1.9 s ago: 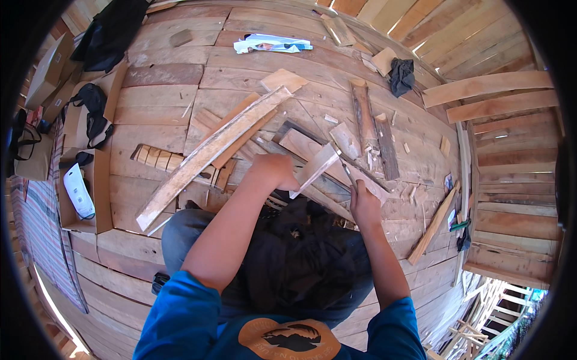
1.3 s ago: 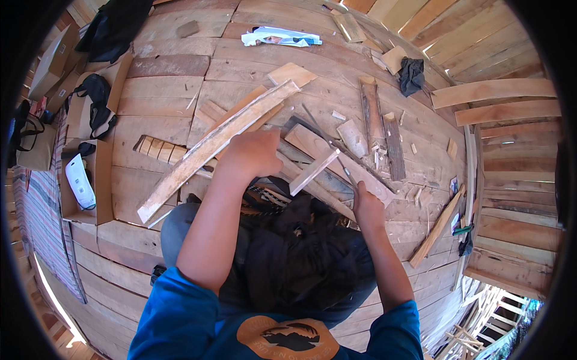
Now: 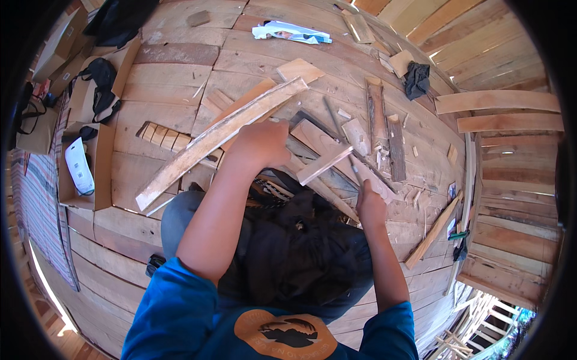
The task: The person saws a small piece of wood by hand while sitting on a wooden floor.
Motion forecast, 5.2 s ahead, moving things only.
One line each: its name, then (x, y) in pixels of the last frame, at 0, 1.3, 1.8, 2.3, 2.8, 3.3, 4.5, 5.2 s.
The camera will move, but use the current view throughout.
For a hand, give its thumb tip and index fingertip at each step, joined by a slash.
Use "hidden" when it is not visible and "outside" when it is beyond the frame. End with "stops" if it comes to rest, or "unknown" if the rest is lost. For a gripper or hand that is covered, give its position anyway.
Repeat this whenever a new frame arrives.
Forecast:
long-handled hand saw: (352, 164) (354, 160) (357, 160) (360, 160) (382, 156) (377, 173) (353, 174) (350, 176)
small pale wooden block: (325, 165) (327, 167) (332, 159) (334, 166) (369, 174) (352, 168) (362, 129) (360, 130)
left hand: (279, 153)/(278, 138) (285, 158)/(280, 144) (286, 155)/(281, 138) (326, 183)/(304, 142) (352, 209)/(339, 179) (330, 187)/(335, 157) (285, 188)/(283, 159) (278, 190)/(275, 164)
right hand: (360, 190)/(364, 187) (359, 192)/(365, 187) (363, 190)/(367, 185) (360, 186)/(366, 183) (371, 189)/(374, 193) (382, 202)/(386, 207) (372, 212)/(383, 215) (371, 208)/(380, 213)

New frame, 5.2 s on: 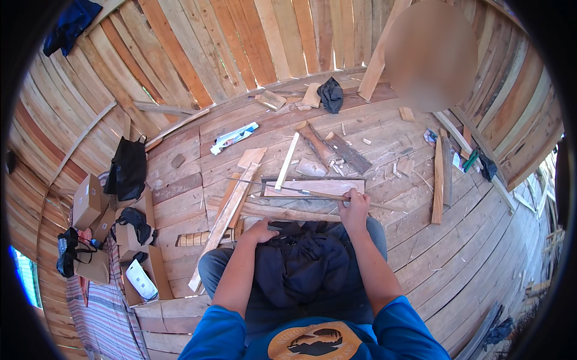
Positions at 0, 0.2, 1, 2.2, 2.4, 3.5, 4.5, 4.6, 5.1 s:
long-handled hand saw: (305, 192) (305, 190) (296, 182) (292, 190) (291, 191) (303, 187) (291, 191) (292, 192) (361, 158)
small pale wooden block: (287, 162) (287, 160) (269, 179) (256, 206) (255, 206) (266, 194) (262, 197) (263, 196) (264, 187)
left hand: (278, 234)/(270, 221) (279, 235)/(270, 222) (275, 204)/(251, 185) (260, 215)/(266, 209) (260, 215)/(261, 207) (261, 216)/(252, 211) (267, 214)/(247, 196) (269, 213)/(250, 197) (269, 204)/(252, 191)
right hand: (341, 201)/(346, 198) (340, 202)/(346, 197) (329, 205)/(334, 188) (324, 207)/(327, 199) (323, 207)/(328, 200) (331, 199)/(328, 191) (323, 201)/(328, 199) (324, 202)/(330, 200) (370, 203)/(379, 202)

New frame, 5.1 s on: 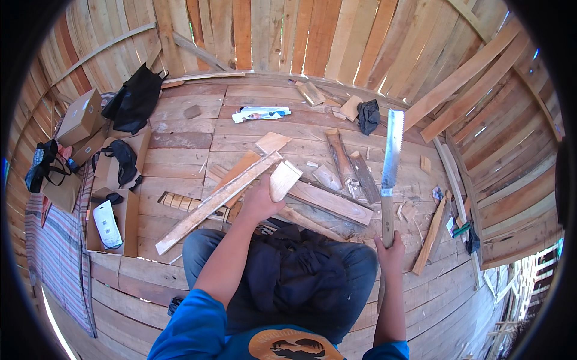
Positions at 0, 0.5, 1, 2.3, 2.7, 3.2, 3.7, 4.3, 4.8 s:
long-handled hand saw: (387, 193) (374, 222) (374, 222) (370, 223) (368, 223) (365, 223) stops
small pale wooden block: (284, 181) (283, 181) (294, 202) (302, 213) (301, 213) (301, 213) (314, 207) (309, 203) (318, 236)
left hand: (283, 200)/(270, 179) (293, 201)/(282, 175) (300, 217)/(308, 196) (291, 218)/(328, 216) (287, 220)/(329, 217) (288, 224)/(329, 218) (316, 232)/(304, 200) (314, 223)/(299, 198) (325, 272)/(304, 226)
right hand: (378, 237)/(385, 239) (365, 267)/(371, 255) (364, 268)/(374, 252) (363, 267)/(370, 255) (360, 261)/(369, 255) stops

